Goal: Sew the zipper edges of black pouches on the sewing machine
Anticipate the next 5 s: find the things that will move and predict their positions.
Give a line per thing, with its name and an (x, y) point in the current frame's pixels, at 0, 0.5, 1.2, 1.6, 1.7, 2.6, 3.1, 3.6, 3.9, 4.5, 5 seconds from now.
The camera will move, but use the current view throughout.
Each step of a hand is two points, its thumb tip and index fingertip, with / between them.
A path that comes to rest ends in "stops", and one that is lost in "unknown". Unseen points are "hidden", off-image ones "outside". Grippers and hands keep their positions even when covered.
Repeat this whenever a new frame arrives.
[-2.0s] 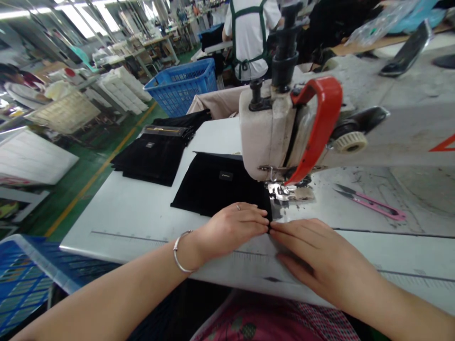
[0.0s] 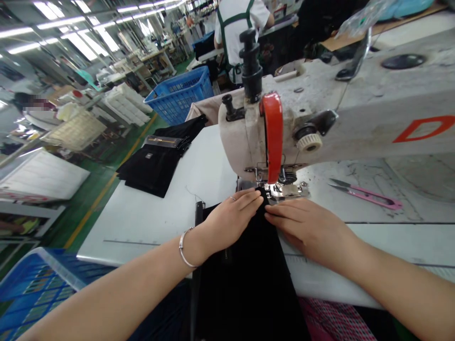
black zippered pouch with small label: (247, 270) (244, 261) (240, 258) (237, 253) (235, 253) (241, 255) stops
left hand: (254, 214)/(266, 201) (235, 216)/(242, 205) (202, 299)/(204, 289) (196, 292)/(195, 287) (194, 290)/(194, 286) (205, 303)/(202, 296) outside/(279, 337) outside/(285, 337) outside/(288, 340) outside outside/(283, 330)
right hand: (283, 226)/(265, 219) (286, 235)/(271, 225) (287, 304)/(268, 307) (278, 271)/(269, 258) (275, 273)/(267, 282) (283, 335)/outside outside outside outside (301, 339)/outside outside/(294, 340)

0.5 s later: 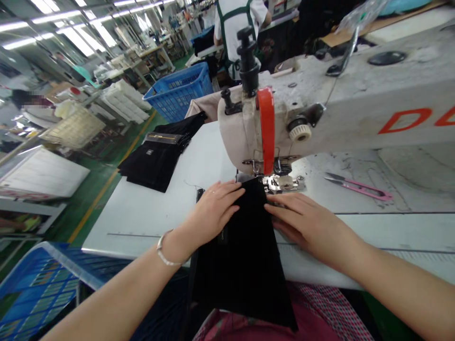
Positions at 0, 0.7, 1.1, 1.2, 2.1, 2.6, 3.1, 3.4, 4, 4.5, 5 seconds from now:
black zippered pouch with small label: (243, 251) (239, 249) (236, 244) (234, 244) (240, 246) (240, 247) (239, 246) (240, 248) (240, 247) (239, 248) (234, 240)
left hand: (234, 209)/(241, 199) (204, 286)/(205, 278) (197, 280)/(196, 276) (196, 279)/(195, 276) (206, 291)/(203, 285) (260, 334)/(275, 318) (265, 327)/(281, 319) (270, 329)/(283, 322) (268, 337)/(283, 327) (270, 323)/(279, 313) (252, 287)/(271, 264)
right hand: (283, 226)/(268, 217) (282, 289)/(265, 292) (275, 258)/(267, 248) (271, 261)/(264, 269) (279, 317)/(288, 328) (281, 331)/(289, 340) (283, 335)/outside outside (295, 319)/outside (303, 332)/(289, 322) (293, 329)/(272, 321)

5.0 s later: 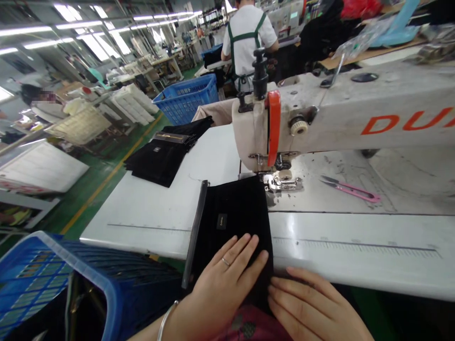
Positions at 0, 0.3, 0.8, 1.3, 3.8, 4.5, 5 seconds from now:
black zippered pouch with small label: (234, 232) (233, 217) (234, 193) (233, 175) hidden (224, 153) (229, 155)
left hand: (249, 279)/(268, 257) (254, 279)/(269, 262) (260, 246)/(269, 243) (258, 217)/(264, 216) unknown
right hand: (288, 312)/(268, 307) (284, 287)/(265, 278) (280, 250)/(266, 243) (275, 224)/(265, 216) unknown

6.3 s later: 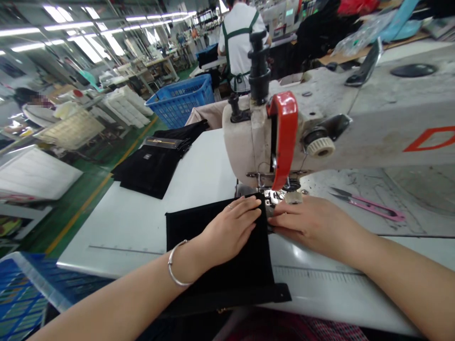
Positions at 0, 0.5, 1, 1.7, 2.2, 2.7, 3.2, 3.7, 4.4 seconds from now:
black zippered pouch with small label: (220, 254) (223, 248) (223, 239) (222, 211) (221, 188) (223, 176) stops
left hand: (257, 224)/(267, 213) (257, 218)/(265, 207) (270, 300)/(276, 266) (266, 251)/(271, 236) (261, 220)/(265, 207) (253, 209)/(257, 211) (258, 212)/(261, 212) (261, 206)/(263, 205) (260, 200)/(260, 200)
right hand: (278, 226)/(271, 225) (278, 228)/(273, 230) (302, 279)/(314, 302) (285, 232)/(266, 232) (283, 217)/(266, 206) (283, 202)/(289, 203) (276, 217)/(279, 212) (276, 212)/(269, 209) (275, 206)/(270, 204)

